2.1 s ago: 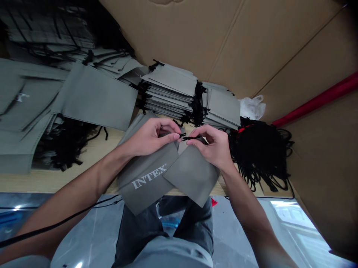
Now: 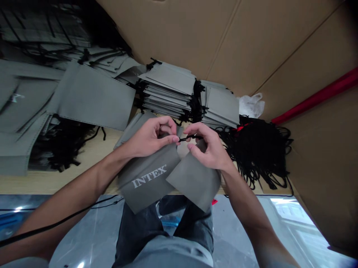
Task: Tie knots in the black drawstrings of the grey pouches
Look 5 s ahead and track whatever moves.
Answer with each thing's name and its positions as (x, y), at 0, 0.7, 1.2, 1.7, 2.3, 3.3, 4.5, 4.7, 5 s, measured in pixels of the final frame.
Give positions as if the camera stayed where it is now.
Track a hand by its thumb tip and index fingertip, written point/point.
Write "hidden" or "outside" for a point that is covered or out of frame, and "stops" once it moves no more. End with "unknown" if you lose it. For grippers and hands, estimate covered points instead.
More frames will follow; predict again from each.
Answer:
large grey INTEX drawstring pouch: (147, 176) (151, 176) (151, 175) (147, 174) (150, 175) (156, 183) (154, 174) stops
small grey drawstring pouch: (196, 179) (198, 183) (200, 182) (202, 184) (196, 180) (205, 188) (204, 183) (204, 184) (199, 182)
left hand: (183, 143)/(176, 136) (184, 146)/(175, 150) (185, 146)/(173, 148) (184, 147)/(175, 150) (182, 143)/(177, 147) (184, 146)/(174, 151) (182, 142)/(179, 146) (182, 141)/(178, 146) (182, 144)/(177, 150)
right hand: (186, 144)/(184, 135) (182, 146)/(181, 143) (184, 145)/(184, 138) (184, 146)/(183, 143) (182, 145)/(181, 139) (182, 150)/(183, 142) (187, 142)/(184, 140) (184, 147)/(184, 136) (180, 146)/(181, 142)

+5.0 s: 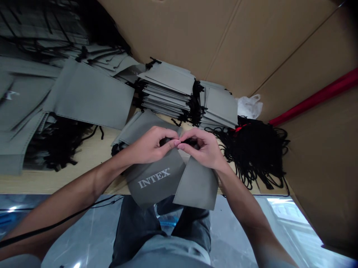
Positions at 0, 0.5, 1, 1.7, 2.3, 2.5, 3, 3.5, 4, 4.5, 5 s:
large grey INTEX drawstring pouch: (153, 176) (153, 186) (143, 180) (143, 175) (143, 175) (143, 175) (143, 176) (144, 176) (150, 176) stops
small grey drawstring pouch: (197, 182) (199, 190) (188, 173) (181, 172) (182, 172) (182, 172) (184, 173) (185, 173) (193, 179) stops
left hand: (181, 144)/(176, 150) (186, 149)/(178, 155) (181, 139)/(179, 138) (179, 134)/(179, 134) (179, 136)/(180, 135) (179, 136)/(179, 135) (180, 136)/(180, 135) (180, 136)/(179, 135) (182, 141)/(181, 130) (179, 142)/(173, 150) (174, 142)/(174, 146)
right hand: (178, 146)/(180, 142) (181, 149)/(183, 145) (188, 136)/(187, 132) (184, 140)/(190, 136) (183, 141)/(191, 138) (184, 141)/(192, 138) (184, 141)/(191, 138) (184, 141)/(191, 138) (178, 146)/(177, 140) (180, 144)/(181, 140) (177, 147)/(177, 142)

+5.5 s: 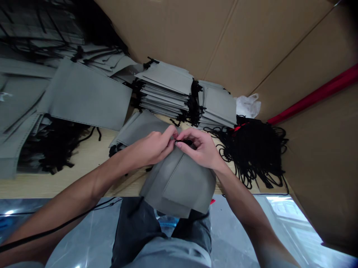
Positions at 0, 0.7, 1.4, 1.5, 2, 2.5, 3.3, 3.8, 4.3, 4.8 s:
large grey INTEX drawstring pouch: (158, 181) (153, 181) (149, 200) (147, 193) (150, 177) (165, 167) (195, 129) (175, 180) (160, 186) (165, 181)
small grey drawstring pouch: (191, 181) (193, 186) (210, 194) (203, 190) (197, 179) (201, 179) (235, 203) (226, 199) (211, 182) (209, 180)
left hand: (173, 143)/(175, 140) (171, 143)/(172, 151) (183, 141)/(178, 151) (182, 140)/(178, 148) (179, 139)/(175, 145) (168, 136)/(180, 129) (178, 137)/(176, 140) (182, 158)/(170, 157) (180, 140)/(181, 137) (183, 140)/(178, 137)
right hand: (177, 144)/(177, 141) (182, 144)/(182, 140) (186, 145)/(184, 137) (187, 143)/(185, 135) (182, 145)/(183, 136) (186, 144)/(185, 138) (196, 131)/(197, 136) (184, 144)/(184, 144) (192, 142)/(188, 139) (181, 139)/(181, 138)

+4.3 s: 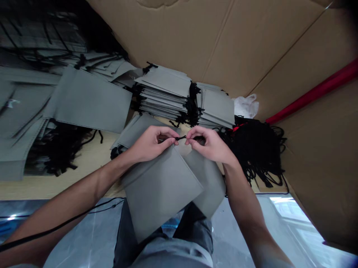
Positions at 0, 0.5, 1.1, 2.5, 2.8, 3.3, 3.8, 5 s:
large grey INTEX drawstring pouch: (160, 186) (164, 181) (163, 187) (159, 191) (159, 196) (165, 185) (151, 180) (153, 181)
small grey drawstring pouch: (209, 182) (208, 180) (206, 181) (202, 183) (200, 184) (203, 179) (200, 179) (200, 181)
left hand: (179, 142)/(180, 139) (181, 142)/(177, 139) (177, 141)/(179, 141) (174, 147)/(177, 148) (176, 148)/(177, 147) (182, 144)/(180, 144) (176, 146)/(179, 143) (178, 144)/(180, 138)
right hand: (191, 143)/(187, 140) (179, 141)/(180, 139) (182, 143)/(181, 140) (181, 146)/(179, 144) (180, 145)/(181, 143) (185, 141)/(186, 134) stops

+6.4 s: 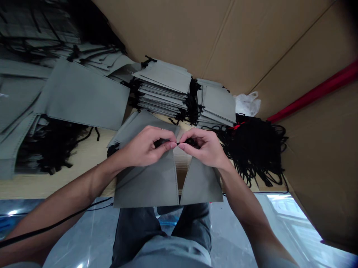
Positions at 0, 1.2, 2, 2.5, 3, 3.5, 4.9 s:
large grey INTEX drawstring pouch: (148, 179) (143, 172) (142, 175) (143, 174) (142, 174) (146, 174) (144, 183)
small grey drawstring pouch: (202, 182) (186, 173) (183, 174) (186, 177) (185, 178) (188, 176) (188, 181)
left hand: (177, 146)/(173, 151) (177, 135)/(178, 131) (176, 137)/(179, 133) (178, 140)/(180, 136) (176, 140)/(180, 136) (179, 139)/(181, 138) (174, 144)/(178, 145)
right hand: (178, 146)/(180, 143) (186, 137)/(195, 130) (183, 139)/(190, 137) (183, 143)/(185, 131) (182, 145)/(185, 133) (181, 139)/(179, 138) (182, 143)/(180, 140)

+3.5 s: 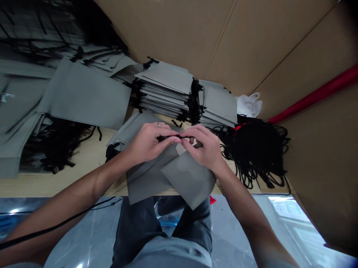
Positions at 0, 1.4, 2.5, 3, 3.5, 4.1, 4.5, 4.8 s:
large grey INTEX drawstring pouch: (147, 174) (146, 183) (146, 183) (142, 178) (144, 177) (142, 181) (148, 184) (147, 179)
small grey drawstring pouch: (189, 176) (189, 181) (193, 185) (200, 187) (193, 180) (195, 186) (191, 188) (204, 187)
left hand: (180, 139)/(183, 139) (175, 144)/(179, 145) (183, 147)/(179, 150) (176, 149)/(178, 150) (179, 143)/(181, 143) (178, 148)/(179, 148) (182, 147)/(182, 145) (181, 149)/(180, 149)
right hand: (182, 140)/(180, 138) (184, 144)/(181, 141) (185, 145)/(184, 131) (180, 152)/(182, 145) (182, 142)/(184, 139) (183, 145)/(183, 142) (187, 140)/(187, 136) (186, 142)/(187, 138)

